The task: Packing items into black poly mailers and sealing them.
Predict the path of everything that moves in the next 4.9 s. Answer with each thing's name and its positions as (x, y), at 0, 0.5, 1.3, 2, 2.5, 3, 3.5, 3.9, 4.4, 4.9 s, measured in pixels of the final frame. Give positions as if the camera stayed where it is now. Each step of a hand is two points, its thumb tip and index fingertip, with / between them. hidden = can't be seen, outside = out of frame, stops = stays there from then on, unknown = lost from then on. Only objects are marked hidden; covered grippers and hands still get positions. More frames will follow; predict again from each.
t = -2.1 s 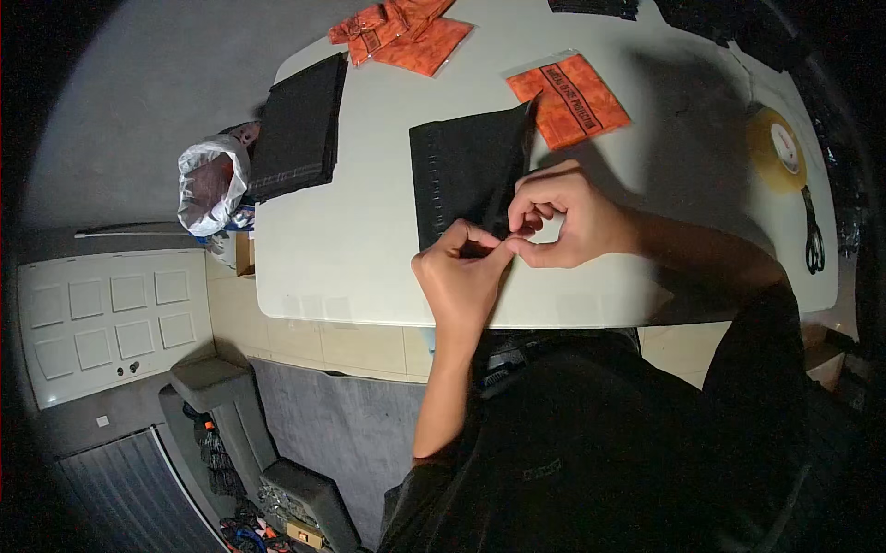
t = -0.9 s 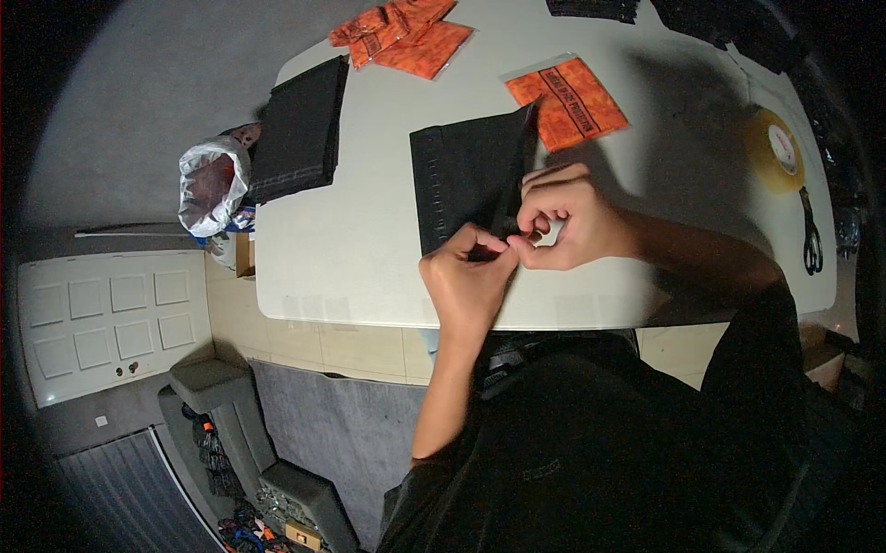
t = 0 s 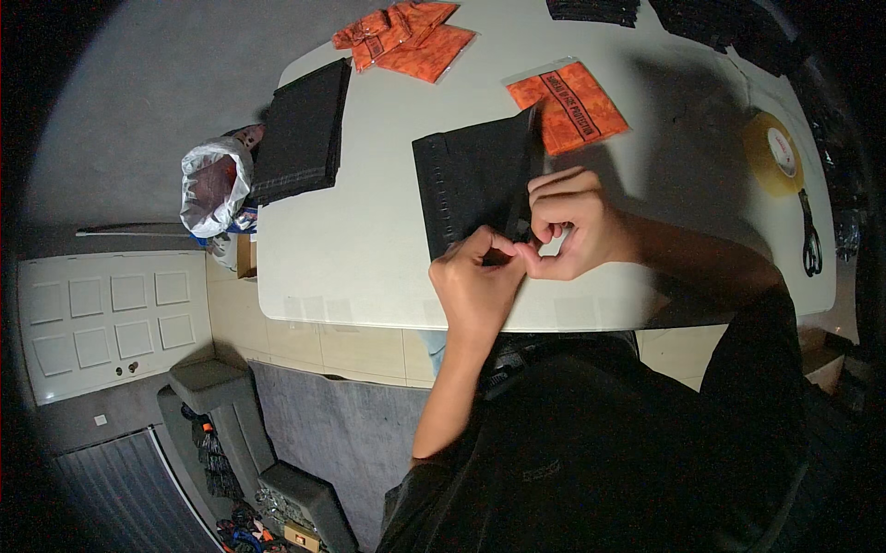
black poly mailer: (475, 188) (476, 188) (475, 186) (435, 184) (425, 215) (446, 226) (450, 221) (447, 218) (461, 227) (468, 222)
left hand: (520, 246)/(504, 251) (523, 245)/(507, 253) (512, 243)/(502, 233) (354, 225)/(351, 228) (491, 205)/(473, 198) (564, 229)/(548, 211) (560, 232)/(540, 220) (460, 261)/(442, 267) (444, 239)/(431, 249) (466, 235)/(456, 242)
right hand: (526, 247)/(559, 236) (522, 245)/(557, 233) (521, 236)/(531, 230) (526, 171)/(535, 173) (483, 204)/(475, 190) (455, 242)/(443, 228) (476, 253)/(457, 239) (492, 253)/(462, 238) (546, 128)/(522, 85) (585, 86)/(603, 58)

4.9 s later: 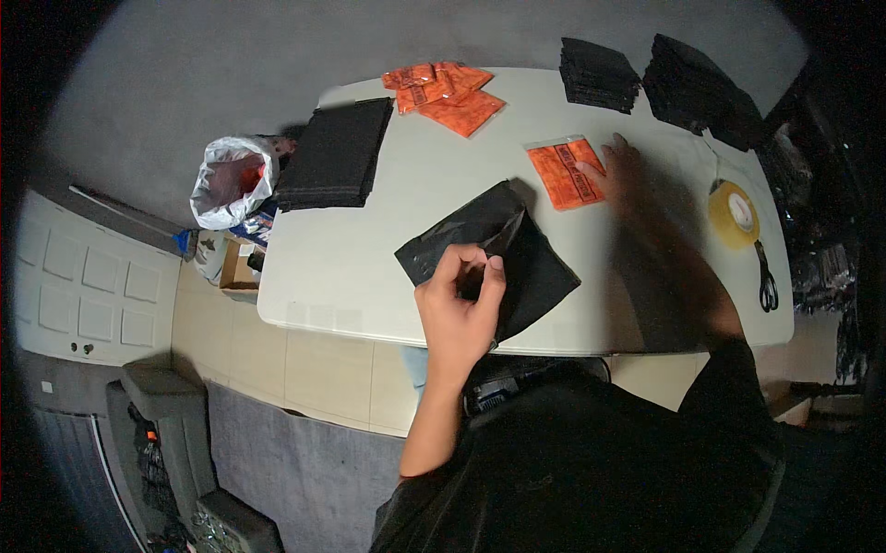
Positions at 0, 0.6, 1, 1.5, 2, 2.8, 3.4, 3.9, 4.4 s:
black poly mailer: (496, 249) (483, 243) (483, 238) (476, 246) (496, 259) (480, 253) (475, 254) (483, 254) (488, 259)
orange packet in clear wrap: (569, 173) (580, 221) (554, 266) hidden hidden hidden hidden hidden hidden
left hand: (493, 258)/(482, 265) (480, 253)/(474, 266) (526, 253)/(512, 256) (557, 256)/(544, 247) (447, 321)/(420, 247) (460, 340)/(493, 299) (464, 340)/(492, 297) (495, 344)/(525, 301) (525, 342)/(538, 306)
right hand: (581, 161)/(599, 138) (600, 187)/(598, 183) (521, 226)/(517, 228) (513, 273)/(501, 244) (533, 294)/(524, 242) (470, 286)/(454, 225) (574, 298)/(553, 232) (530, 182)/(520, 149) (437, 287)/(403, 268)

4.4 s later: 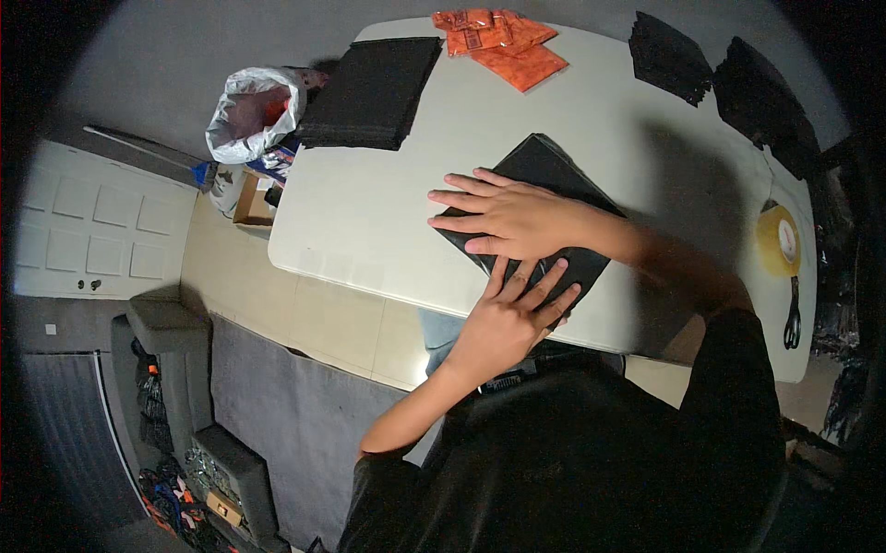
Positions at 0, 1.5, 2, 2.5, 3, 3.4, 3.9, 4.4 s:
left hand: (555, 325)/(576, 290) (497, 317)/(512, 297) (501, 317)/(509, 305) (493, 292)/(496, 290) (484, 268)/(485, 269) (479, 250)/(474, 253) stops
right hand: (470, 249)/(435, 222) (617, 273)/(602, 261) (589, 306)/(568, 265) (590, 288)/(584, 272) (604, 258)/(604, 246) (600, 238)/(604, 233) (583, 230)/(587, 195) (507, 255)/(532, 235)

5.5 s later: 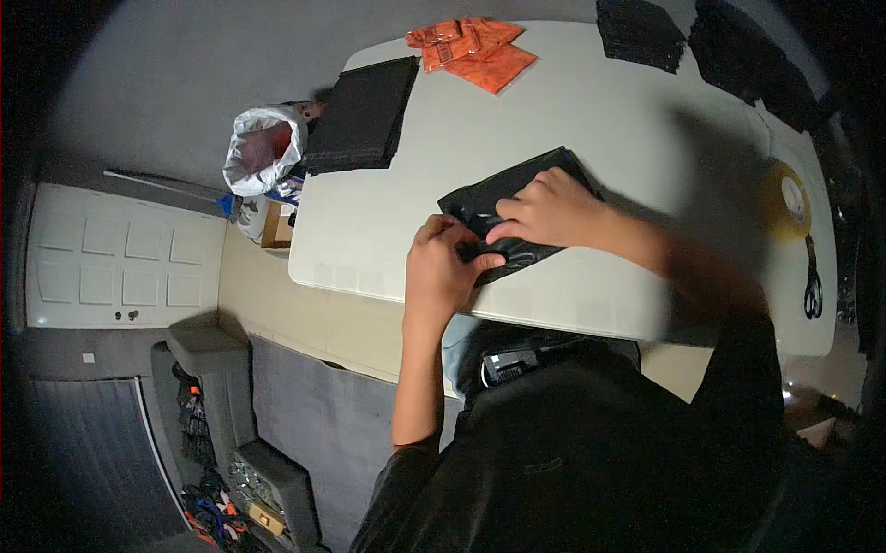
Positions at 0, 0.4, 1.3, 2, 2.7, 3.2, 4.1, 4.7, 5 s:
black poly mailer: (515, 213) (519, 212) (523, 212) (524, 210) (503, 215) (491, 220) (501, 220) stops
left hand: (499, 262)/(467, 242) (491, 257)/(467, 243) (494, 256)/(471, 241) (492, 257)/(470, 242) (486, 244)/(465, 235) (477, 239)/(467, 228) (490, 339)/(469, 319) (518, 343)/(515, 329) (516, 335)/(514, 324)
right hand: (493, 240)/(525, 217) (541, 205)/(572, 198) (597, 240)/(594, 229) (589, 231)/(591, 222) (545, 224)/(546, 203) (525, 291)/(501, 249) (527, 272)/(499, 247) (522, 272)/(497, 248) (517, 272)/(497, 245)

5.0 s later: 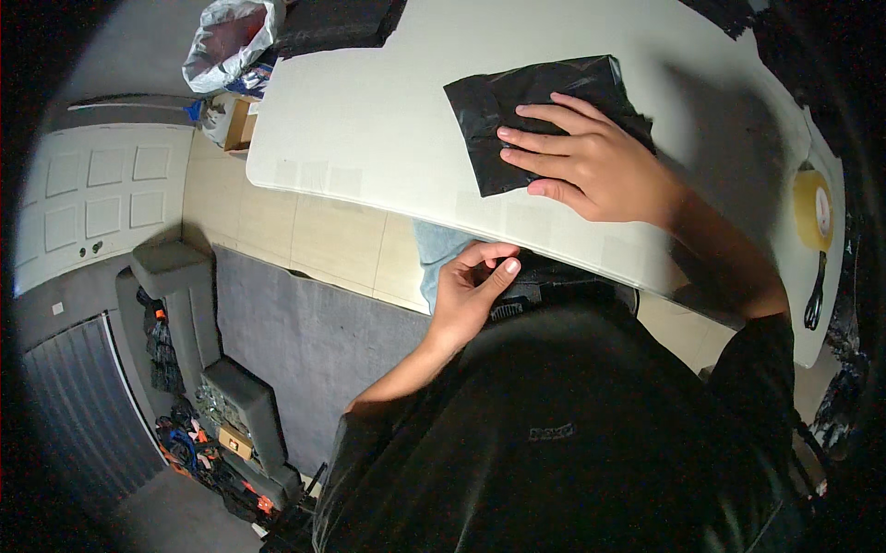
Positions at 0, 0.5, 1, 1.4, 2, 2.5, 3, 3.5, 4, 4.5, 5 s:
black poly mailer: (543, 122) (544, 121) (550, 118) (548, 110) (576, 154) (576, 154) (557, 149) (569, 136) (545, 117) (525, 108) (523, 109)
piece of clear tape: hidden (531, 240) (513, 214) (507, 194) (520, 198) (596, 183) (567, 94) (584, 90) (522, 92) (526, 67) (536, 53)
left hand: (517, 265)/(515, 251) (510, 249)/(513, 254) (503, 240)/(505, 233) (486, 210)/(489, 205) (497, 220)/(495, 213) (465, 233)/(423, 165) (501, 254)/(514, 218) (498, 219)/(509, 196) (500, 175)/(487, 163) (493, 152)/(483, 130) (496, 143)/(487, 131)
right hand: (533, 191)/(512, 155) (534, 194)/(510, 158) (540, 160)/(508, 131) (518, 122)/(527, 133) (520, 169)/(505, 165) (662, 184)/(676, 170) (649, 192)/(610, 125) (642, 189)/(614, 79) (592, 153)/(535, 84) (580, 127)/(534, 50) (580, 114)/(544, 40)

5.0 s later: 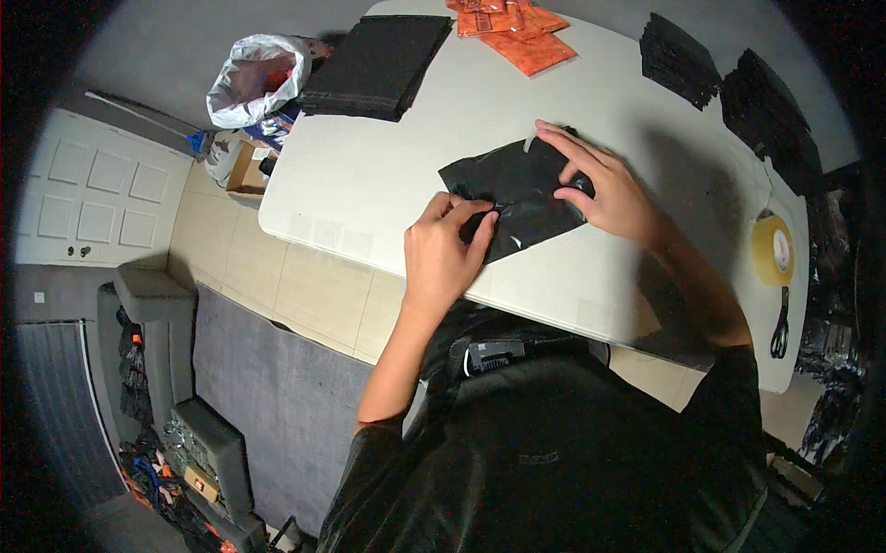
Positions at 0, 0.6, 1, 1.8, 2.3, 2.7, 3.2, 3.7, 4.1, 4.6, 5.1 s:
piece of clear tape: (529, 142) (503, 185) (502, 194) (501, 197) (497, 195) (498, 193) hidden hidden hidden hidden hidden
left hand: (490, 219)/(483, 208) (490, 214)/(484, 207) (487, 206)/(481, 200) (481, 201)/(477, 195) (502, 215)/(474, 183) (499, 217)/(474, 181) (503, 220)/(476, 183) (450, 190)/(447, 177) (518, 266)/(515, 233) (510, 229)/(488, 176) (532, 253)/(489, 176)
right hand: (561, 194)/(537, 132) (517, 196)/(517, 173) (512, 209)/(515, 185) (506, 210)/(507, 185) (512, 209)/(506, 183) (510, 210)/(497, 148) (527, 180)/(525, 109) (504, 257)/(490, 201) (578, 242)/(552, 197) (534, 272)/(513, 213) (583, 286)/(568, 228)

